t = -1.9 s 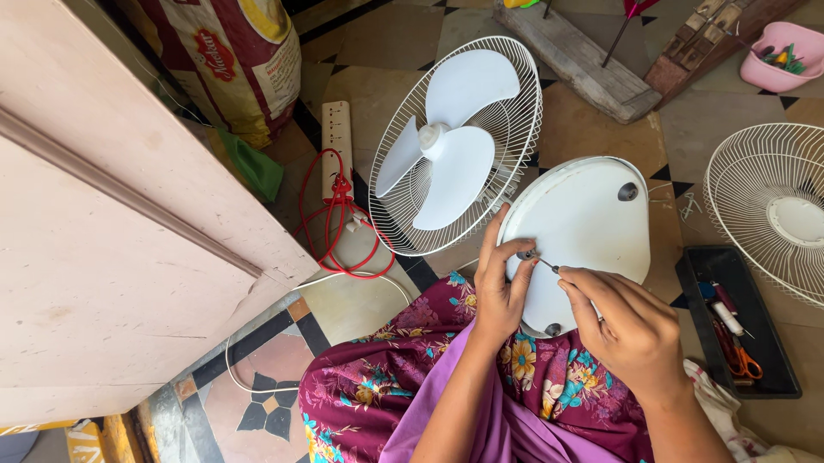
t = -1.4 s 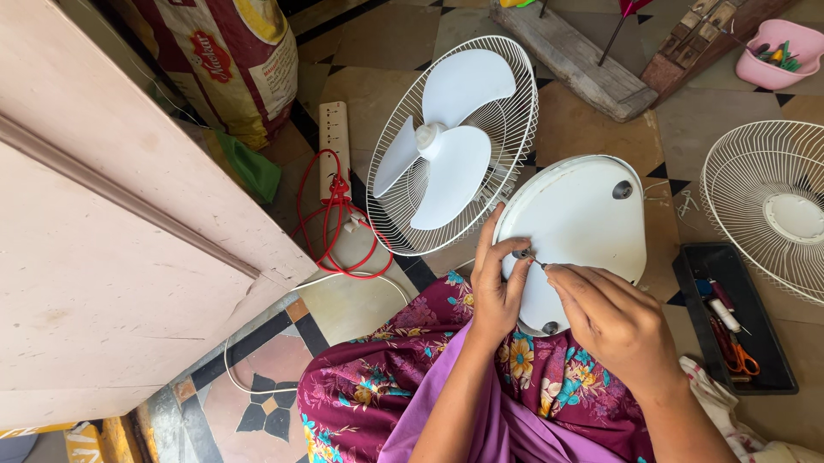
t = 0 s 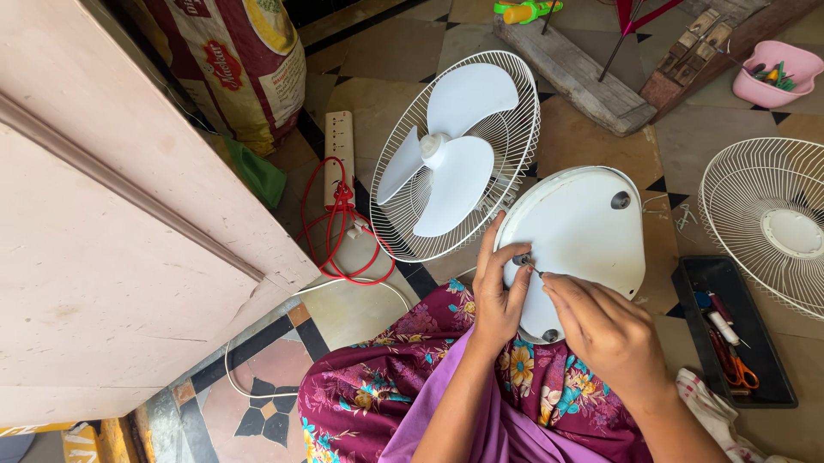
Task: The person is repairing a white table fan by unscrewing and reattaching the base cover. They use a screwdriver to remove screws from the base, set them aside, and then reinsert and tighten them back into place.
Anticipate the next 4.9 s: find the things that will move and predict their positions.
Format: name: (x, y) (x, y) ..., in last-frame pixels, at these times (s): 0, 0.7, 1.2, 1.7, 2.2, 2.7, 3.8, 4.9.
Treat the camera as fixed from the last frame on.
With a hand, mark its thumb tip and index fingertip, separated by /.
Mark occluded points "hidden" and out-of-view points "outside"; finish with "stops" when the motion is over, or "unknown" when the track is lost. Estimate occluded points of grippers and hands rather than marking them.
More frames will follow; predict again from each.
small black screwdriver: (543, 275) (560, 281) (544, 274) (551, 281) (547, 273) (544, 272) (548, 282) (546, 281)
right hand: (556, 292)/(556, 279) (563, 287)/(570, 273) (557, 294)/(555, 273) (549, 284)/(559, 272) (564, 292)/(561, 276) (559, 292)/(557, 273) (544, 284)/(555, 273) (539, 280)/(553, 271)

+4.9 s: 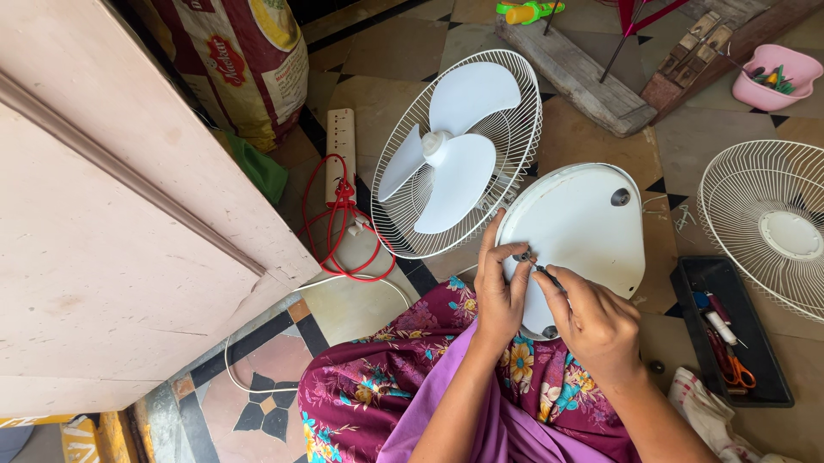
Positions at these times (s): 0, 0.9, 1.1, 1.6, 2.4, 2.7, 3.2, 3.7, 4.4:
white table fan: (538, 219) (550, 215) (551, 214) (555, 215) (564, 205) (550, 207) (530, 217) (529, 205) (512, 215)
small black screwdriver: (550, 278) (641, 275) (655, 279) (672, 288) (647, 322) (639, 317) hidden hidden (655, 315)
black rubber foot with screw: (524, 256) (538, 254) (541, 251) (537, 242) stops
left hand: (530, 259)/(521, 248) (538, 260)/(526, 250) (532, 257)/(522, 251) (541, 263)/(504, 244) (565, 278)/(525, 235) (541, 279)/(491, 239) (539, 307)/(477, 259) (518, 277)/(464, 234) (506, 291)/(435, 262)
right hand: (542, 277)/(557, 268) (644, 288)/(647, 275) (656, 292)/(657, 277) (673, 303)/(673, 294) (633, 320)/(640, 314) (627, 314)/(636, 311) (605, 276)/(595, 243) (600, 261)/(592, 228) (593, 295)/(579, 254)

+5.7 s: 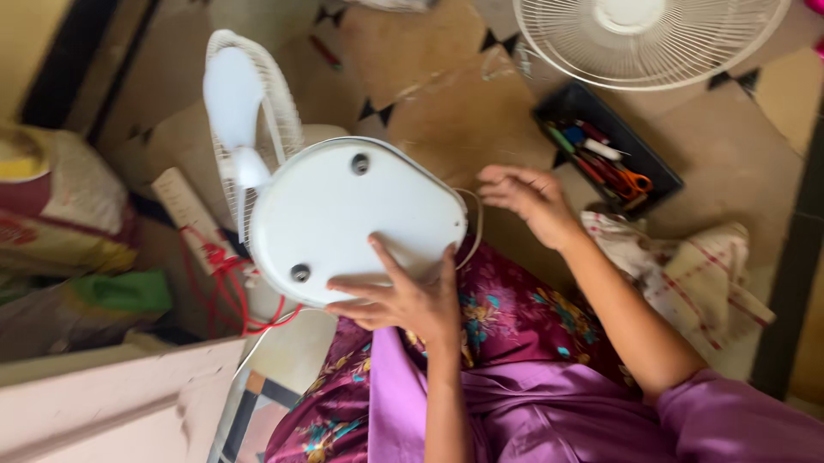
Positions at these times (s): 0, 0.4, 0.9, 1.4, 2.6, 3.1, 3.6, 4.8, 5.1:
white table fan: (330, 195) (329, 202) (330, 200) (335, 212) (337, 207) (333, 205) (335, 210) stops
small black screwdriver: (526, 196) (526, 196) (526, 196) (526, 196) (526, 196) (526, 196) (533, 193) (485, 237) (483, 238)
black rubber foot with screw: hidden (566, 225) (545, 210) (468, 226) (460, 225) stops
left hand: (452, 252)/(373, 241) (451, 252)/(371, 246) (453, 252)/(378, 241) (456, 254)/(389, 227) (455, 240)/(453, 223) (458, 240)/(458, 232) stops
right hand: (509, 186)/(495, 174) (565, 234)/(562, 214) (541, 216)/(544, 202) (474, 231)/(479, 217) (472, 231)/(468, 217) (544, 182)/(538, 176) (532, 198)/(543, 189) (501, 242)/(498, 230) (497, 245)/(495, 230)

